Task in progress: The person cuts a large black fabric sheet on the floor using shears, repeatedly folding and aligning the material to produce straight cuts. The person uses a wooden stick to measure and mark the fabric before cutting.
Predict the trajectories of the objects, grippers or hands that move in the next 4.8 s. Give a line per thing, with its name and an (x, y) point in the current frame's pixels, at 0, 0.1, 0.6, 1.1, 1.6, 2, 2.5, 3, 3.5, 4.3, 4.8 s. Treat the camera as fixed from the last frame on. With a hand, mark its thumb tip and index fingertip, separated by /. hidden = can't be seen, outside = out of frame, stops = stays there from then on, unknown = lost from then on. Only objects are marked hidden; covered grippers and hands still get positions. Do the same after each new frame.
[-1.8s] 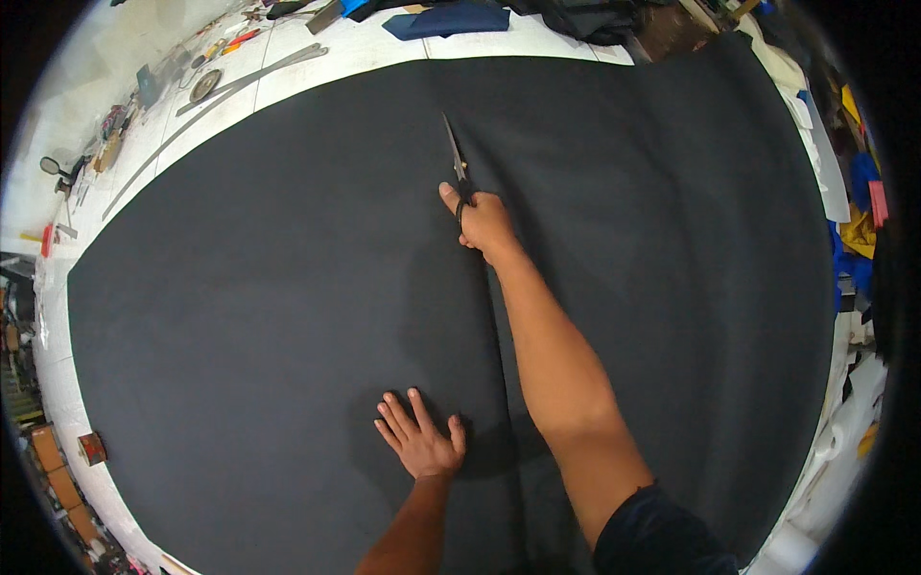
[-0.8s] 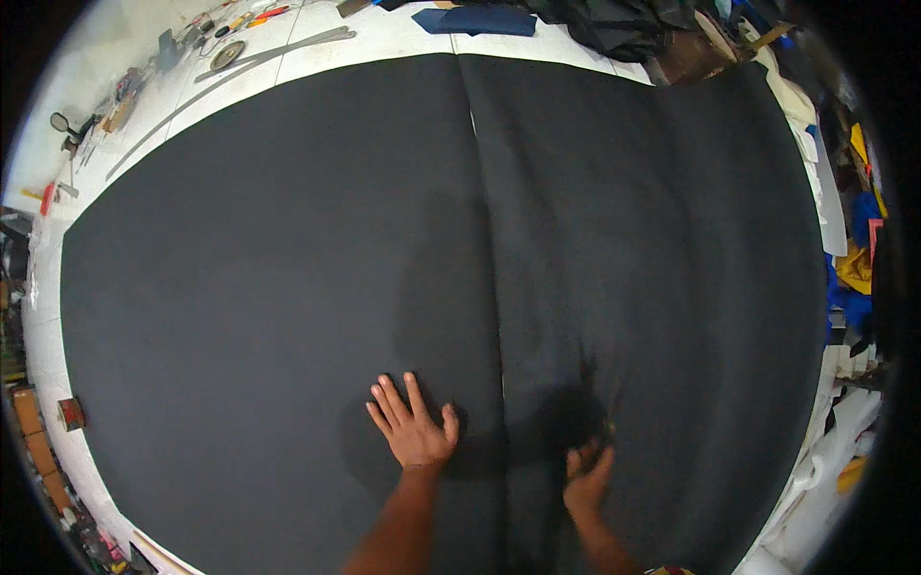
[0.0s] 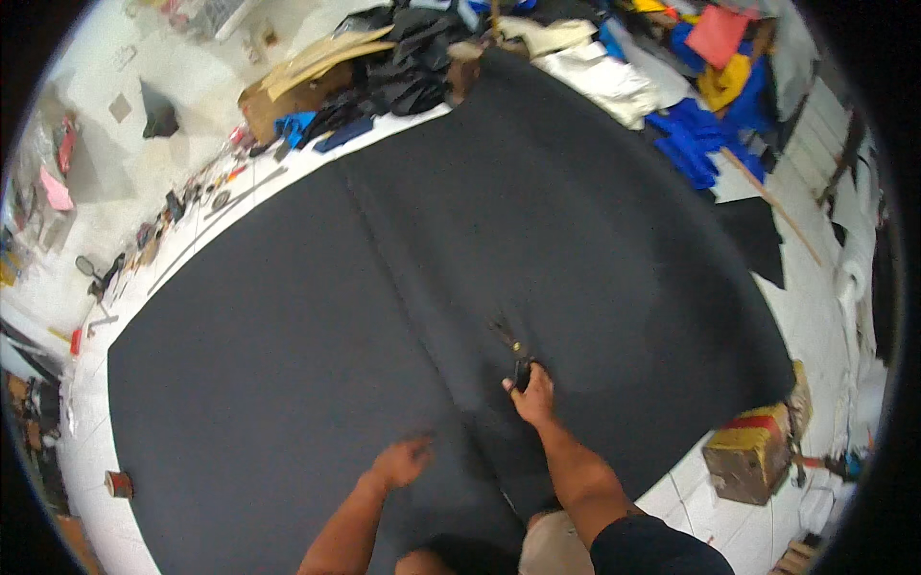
black-handled shears: (518, 349) (537, 382) (638, 540) (628, 561) stops
large black fabric sheet on a roll: (561, 259) (561, 259) (561, 259) (561, 259) (596, 298) (644, 202) (615, 71) (501, 28) (217, 119) (50, 365) hidden
left hand: (431, 455)/(426, 440) (418, 515)/(413, 502) outside outside outside (601, 295)/(550, 343) (688, 221)/(645, 228) (294, 95)/(293, 128) (102, 196)/(115, 218) (33, 379)/(43, 394) unknown
right hand: (510, 383)/(534, 366) (528, 406)/(547, 393) (612, 553)/(626, 547) (558, 533)/(578, 504) (615, 482)/(611, 488) (757, 487)/(744, 475) (799, 432)/(792, 360) unknown

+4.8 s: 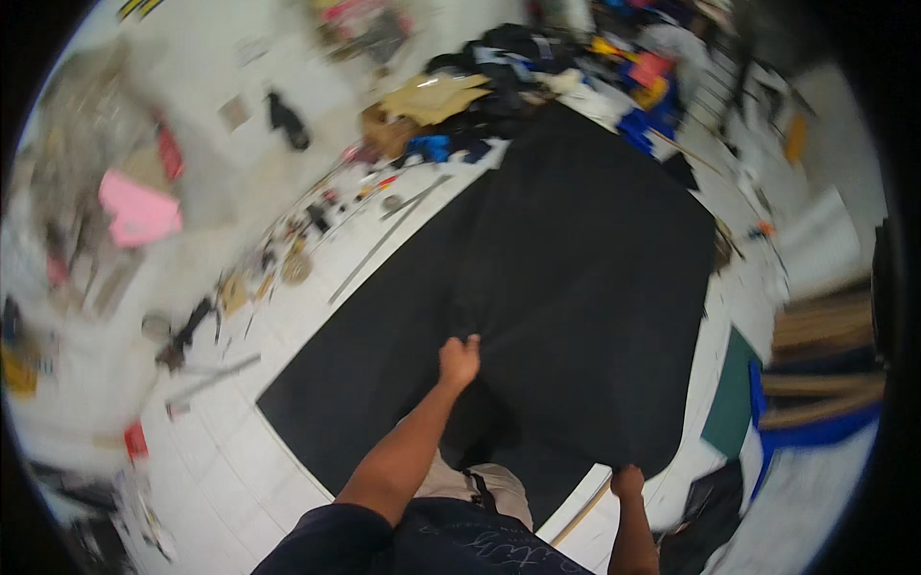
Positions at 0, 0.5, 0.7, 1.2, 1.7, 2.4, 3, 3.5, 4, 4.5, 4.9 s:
large black fabric sheet on a roll: (583, 295) (519, 371) (493, 425) (438, 520) (447, 516) (436, 466) (444, 431) (449, 434) (453, 453) (459, 462) (449, 491)
round concrete-filled red can weight: (373, 521) (373, 521) (373, 521) (373, 521) (373, 521) (373, 521) (375, 520) (368, 528) (351, 551) stops
left hand: (477, 335)/(463, 349) (343, 410)/(340, 414) (305, 463)/(304, 470) (255, 536)/(258, 535) (278, 535)/(281, 529) (320, 469)/(326, 465) (333, 458)/(333, 455) (319, 448)/(318, 445) (325, 452)/(320, 451) (318, 455)/(315, 456) (315, 459)/(311, 458)
right hand: (616, 475)/(619, 473) (516, 564)/(517, 557) outside outside outside (446, 563)/(452, 558) (368, 529)/(382, 523) (358, 534)/(367, 531) (344, 556)/(352, 549) (385, 557)/(392, 556) outside

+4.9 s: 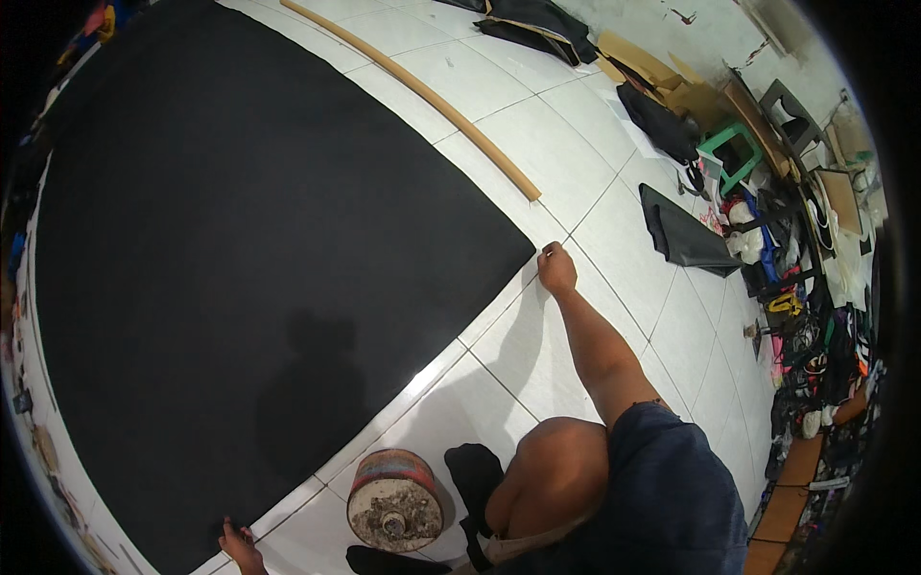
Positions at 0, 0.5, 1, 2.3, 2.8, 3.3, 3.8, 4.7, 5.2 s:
large black fabric sheet on a roll: (237, 237) (249, 246) (252, 260) (172, 330) (181, 261) (175, 212) stops
round concrete-filled red can weight: (396, 502) (396, 502) (396, 502) (399, 483) (329, 400) (324, 385) (311, 380) stops
left hand: (223, 516)/(227, 523) (227, 524)/(230, 526) (223, 534)/(228, 529) (226, 520)/(229, 528) (229, 535)/(232, 537) (275, 517)/(258, 509) outside/(268, 574) outside outside
right hand: (539, 255)/(545, 251) (519, 241)/(529, 241) (523, 242)/(531, 238) (411, 502)/(403, 482) (327, 418)/(326, 396) (345, 428)/(324, 384) (670, 402)/(661, 380) (611, 61)/(616, 76) outside

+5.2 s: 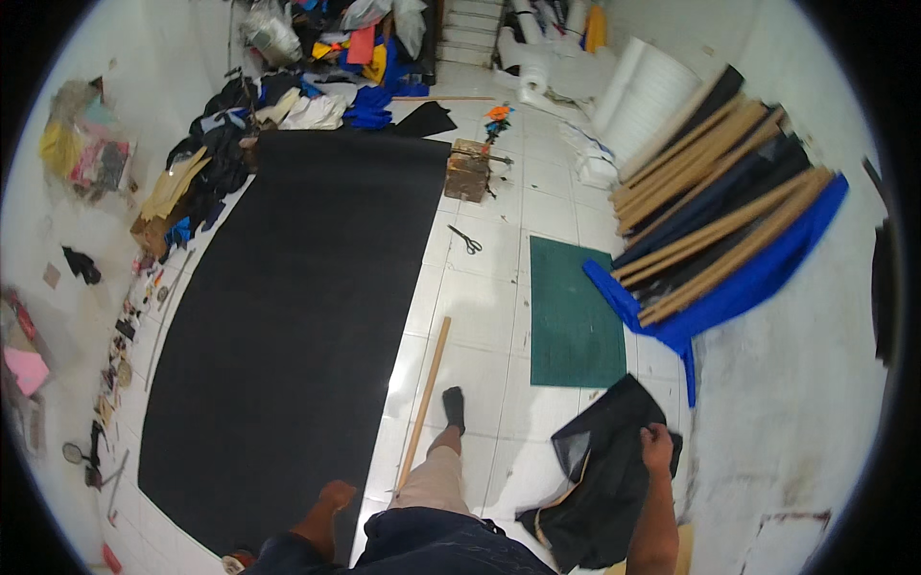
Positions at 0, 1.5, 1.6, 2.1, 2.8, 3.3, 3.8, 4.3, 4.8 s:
black-handled shears: (465, 239) (465, 239) (465, 239) (465, 239) (465, 239) (467, 242) (455, 258) (441, 262) (439, 264)
left hand: (351, 491)/(349, 495) (422, 307)/(410, 314) (406, 315)/(392, 327) (407, 322)/(391, 335) (412, 308)/(400, 299) (422, 277)/(415, 274) stops
right hand: (637, 438)/(644, 433) (434, 245)/(429, 247) (426, 256)/(417, 256) (424, 272)/(413, 271) (441, 251)/(437, 248) (481, 262)/(483, 256) (464, 266)/(468, 265) (451, 271)/(458, 274) (449, 274)/(457, 276)

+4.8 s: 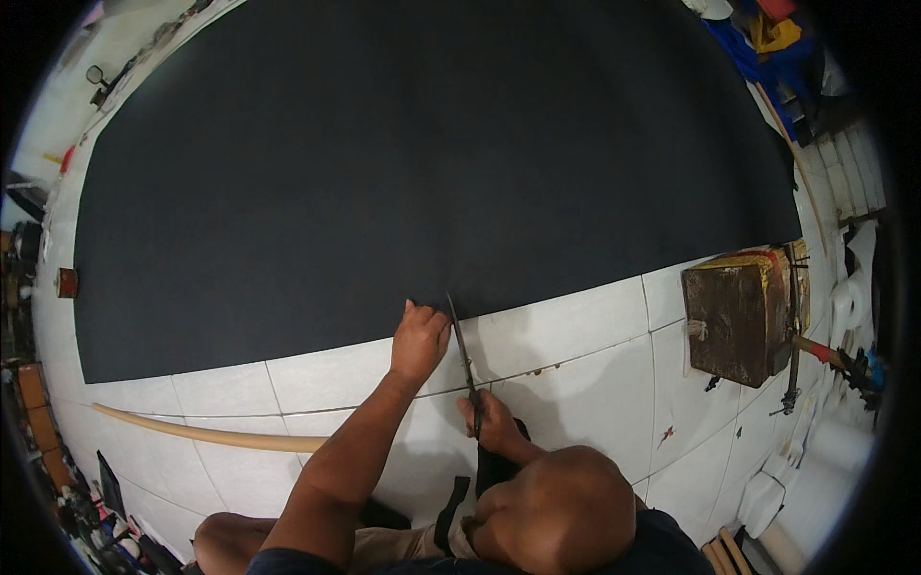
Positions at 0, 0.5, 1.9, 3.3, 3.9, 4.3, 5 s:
black-handled shears: (469, 371) (460, 334) (431, 221) (396, 87) (394, 87) (398, 81) (380, 5)
left hand: (446, 325)/(444, 321) (444, 325)/(444, 322) (444, 370)/(445, 329) (392, 196)/(372, 169) (384, 172)/(355, 151) (391, 186)/(360, 166) (395, 195)/(365, 176)
right hand: (459, 402)/(470, 414) (454, 375)/(469, 388) (424, 250)/(442, 277) (385, 105)/(400, 130) (387, 110)/(400, 134) (386, 103)/(400, 121) (374, 21)/(387, 40)

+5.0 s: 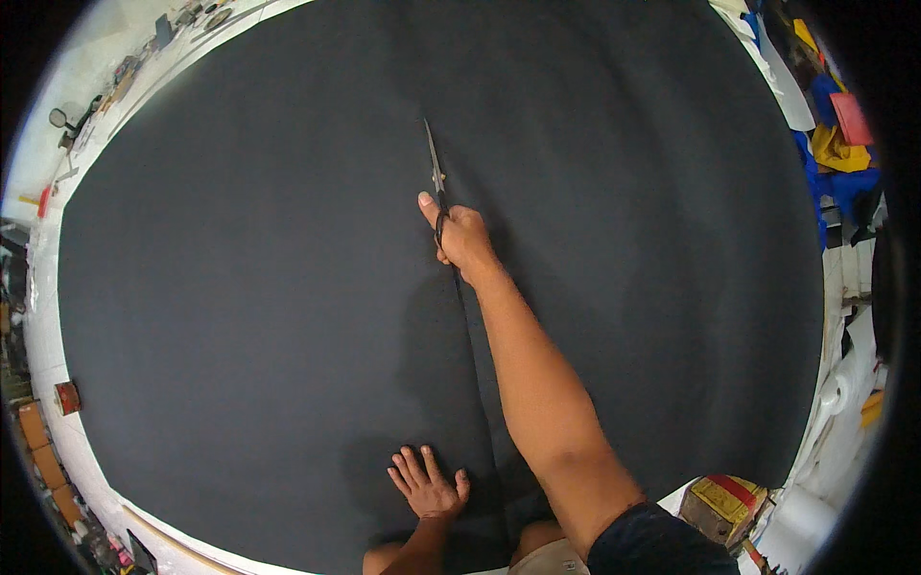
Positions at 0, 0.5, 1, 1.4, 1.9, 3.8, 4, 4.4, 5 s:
black-handled shears: (439, 183) (428, 181) (428, 150) (420, 112) (404, 47) (602, 324) (640, 468) (611, 527) (600, 535)
left hand: (460, 471)/(425, 448) (389, 189)/(354, 165) (396, 207)/(358, 179) (402, 214)/(364, 188) (405, 226)/(367, 196) (422, 452)/(419, 422) (328, 555)/(319, 542) (328, 574)/(327, 568) outside
right hand: (424, 202)/(445, 240) (417, 203)/(437, 236) (418, 169)/(430, 204) (407, 123)/(420, 155) (391, 53)/(405, 81) (574, 375)/(610, 359) (608, 493)/(628, 480) (575, 539)/(585, 532) (563, 544)/(568, 538)

